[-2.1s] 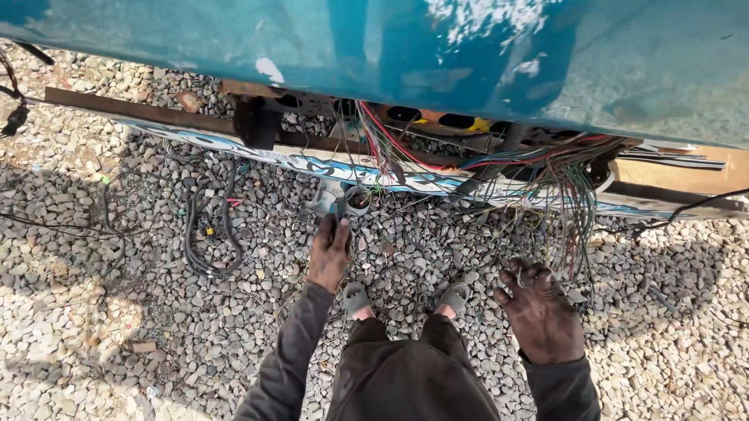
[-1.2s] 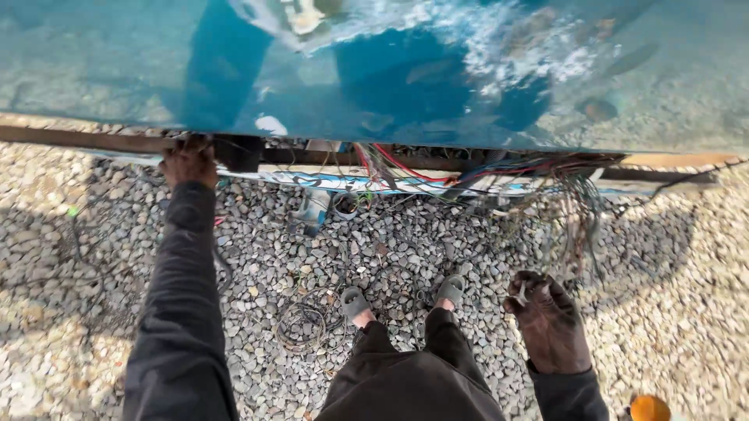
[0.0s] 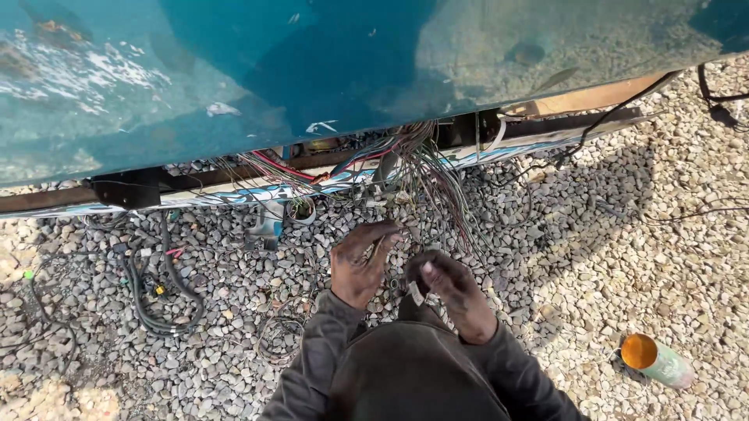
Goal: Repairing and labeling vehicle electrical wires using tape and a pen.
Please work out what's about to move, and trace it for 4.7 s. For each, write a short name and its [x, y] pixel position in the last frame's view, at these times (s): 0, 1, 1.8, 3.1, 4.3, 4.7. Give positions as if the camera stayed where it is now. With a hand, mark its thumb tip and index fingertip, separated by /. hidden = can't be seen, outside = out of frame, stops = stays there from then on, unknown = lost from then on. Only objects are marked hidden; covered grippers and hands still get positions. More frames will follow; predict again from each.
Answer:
small white tape label: [415, 292] [374, 223] [371, 215] [366, 211] [361, 221] [360, 229]
left hand: [395, 238]/[396, 227] [337, 224]/[341, 214] [339, 222]/[343, 212] [340, 224]/[343, 215] [352, 240]/[349, 226] [353, 246]/[351, 232]
right hand: [420, 273]/[405, 277] [386, 218]/[375, 201] [381, 218]/[373, 199] [374, 219]/[372, 199] [375, 229]/[366, 213] [375, 232]/[367, 221]

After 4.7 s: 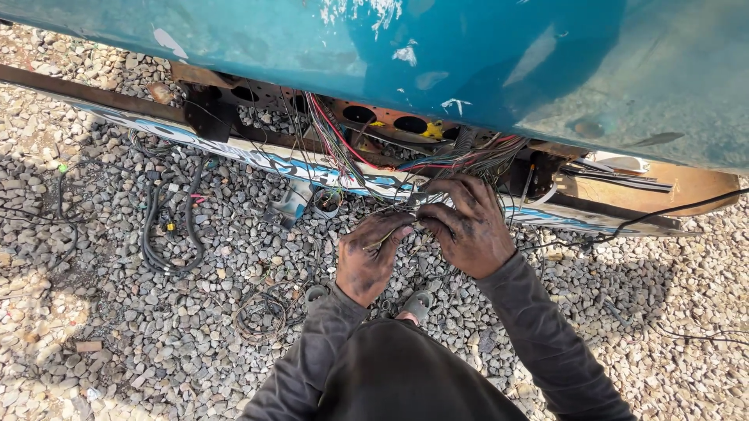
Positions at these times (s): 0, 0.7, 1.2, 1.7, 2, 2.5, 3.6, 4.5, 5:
small white tape label: [417, 219] [424, 214] [433, 203] [439, 201] [442, 203] hidden [445, 216] hidden hidden
left hand: [406, 230]/[409, 217] [425, 230]/[416, 214] [431, 218]/[426, 208] [434, 215]/[431, 206] [436, 218]/[435, 204] [447, 220]/[437, 188] [436, 222]/[433, 219] [390, 237]/[391, 241] [404, 244]/[408, 241]
right hand: [427, 227]/[424, 214] [433, 214]/[435, 209] [441, 211]/[445, 200] [444, 213]/[450, 202] [446, 214]/[451, 202] [453, 225]/[455, 209] [459, 221]/[455, 207] [489, 278]/[489, 268] [457, 300]/[456, 285]

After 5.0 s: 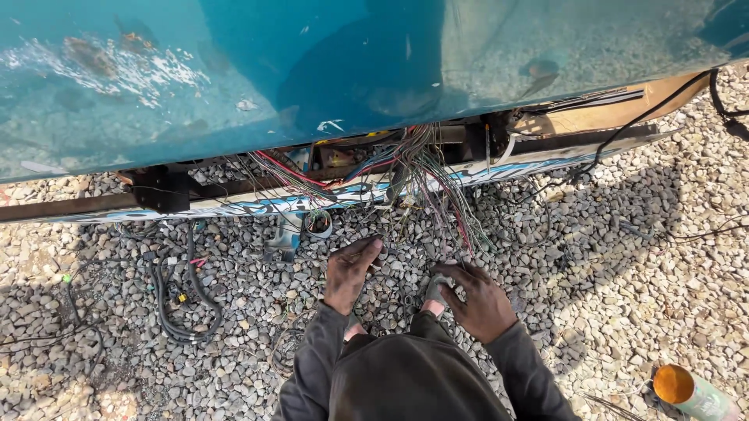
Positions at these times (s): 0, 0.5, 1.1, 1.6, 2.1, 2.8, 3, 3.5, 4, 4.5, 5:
left hand: [376, 246]/[381, 241] [369, 233]/[376, 244] [357, 254]/[350, 239] [416, 264]/[396, 241] [393, 242]/[404, 216] [392, 206]/[409, 203] [398, 210]/[406, 214] [372, 224]/[372, 223] [409, 213]/[409, 198] [385, 222]/[386, 211] [376, 222]/[379, 211]
right hand: [445, 283]/[439, 268] [409, 328]/[400, 302] [427, 299]/[424, 285] [434, 277]/[443, 247] [450, 253]/[430, 242] [417, 297]/[411, 284] [409, 319]/[406, 317] [400, 258]/[393, 229] [437, 256]/[433, 243] [438, 279]/[437, 242] [401, 234]/[397, 205]

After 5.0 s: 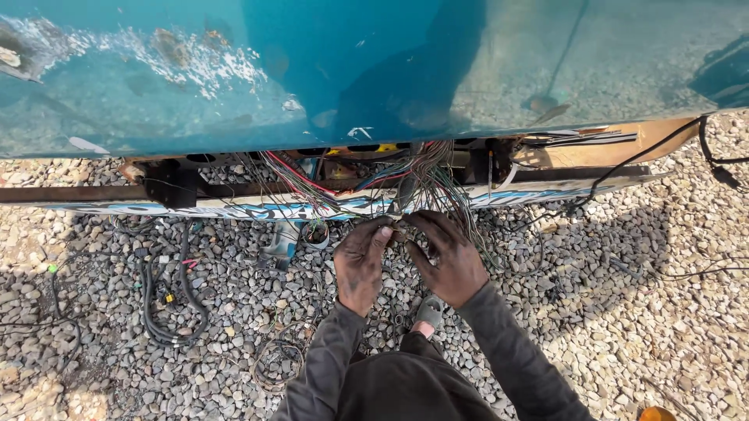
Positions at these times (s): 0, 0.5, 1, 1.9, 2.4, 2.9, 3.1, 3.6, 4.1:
thin yellow wire: [396, 220] [401, 229] [430, 227] [423, 223] hidden hidden hidden hidden hidden
left hand: [386, 232]/[389, 222] [391, 234]/[394, 226] [363, 284]/[365, 276] [325, 292]/[328, 283] [257, 273]/[266, 268] [297, 254]/[303, 241] [332, 309]/[335, 299] [369, 341]/[366, 334] [400, 344]/[397, 335]
right hand: [410, 246]/[408, 218] [406, 247]/[406, 233] [418, 249]/[425, 231] [415, 234]/[417, 220] [428, 268]/[441, 234] [453, 373]/[456, 361] [448, 403]/[449, 395] [485, 291]/[480, 287] [477, 201]/[476, 202]

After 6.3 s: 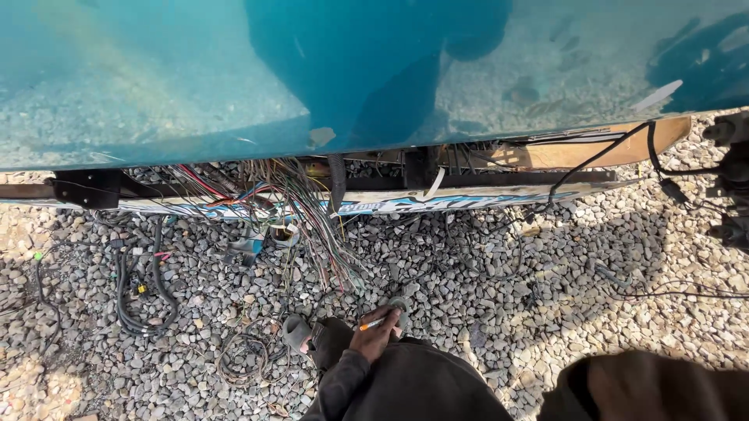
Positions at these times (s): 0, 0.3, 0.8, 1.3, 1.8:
left hand: [395, 319]/[400, 309] [389, 321]/[398, 311] [379, 322]/[383, 313] [383, 318]/[384, 319] [386, 316]/[387, 319]
right hand: outside/[688, 315] [492, 207]/[487, 201] [443, 182]/[450, 179] [443, 180]/[442, 182] [457, 183]/[452, 182]

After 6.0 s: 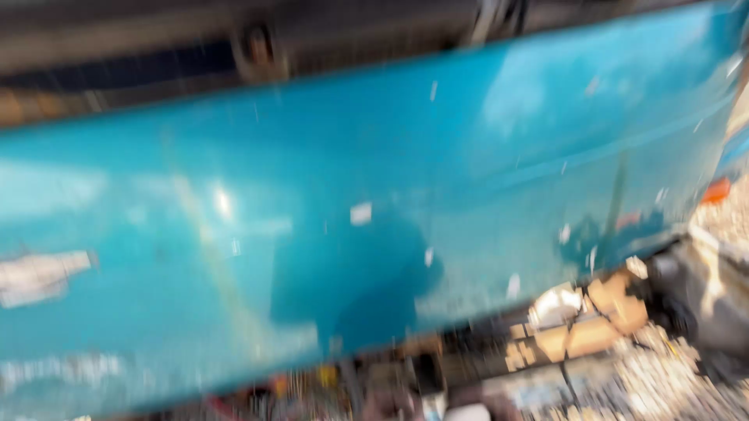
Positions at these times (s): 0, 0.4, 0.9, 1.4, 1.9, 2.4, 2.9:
white tape roll: hidden outside [455, 416] [421, 408] outside [420, 419] [415, 408]
left hand: [417, 412]/[405, 405] outside outside outside outside outside outside
right hand: outside/[458, 410] outside outside/[484, 404] outside/[455, 397] outside/[436, 413] outside/[453, 405] [460, 420]/[440, 406]

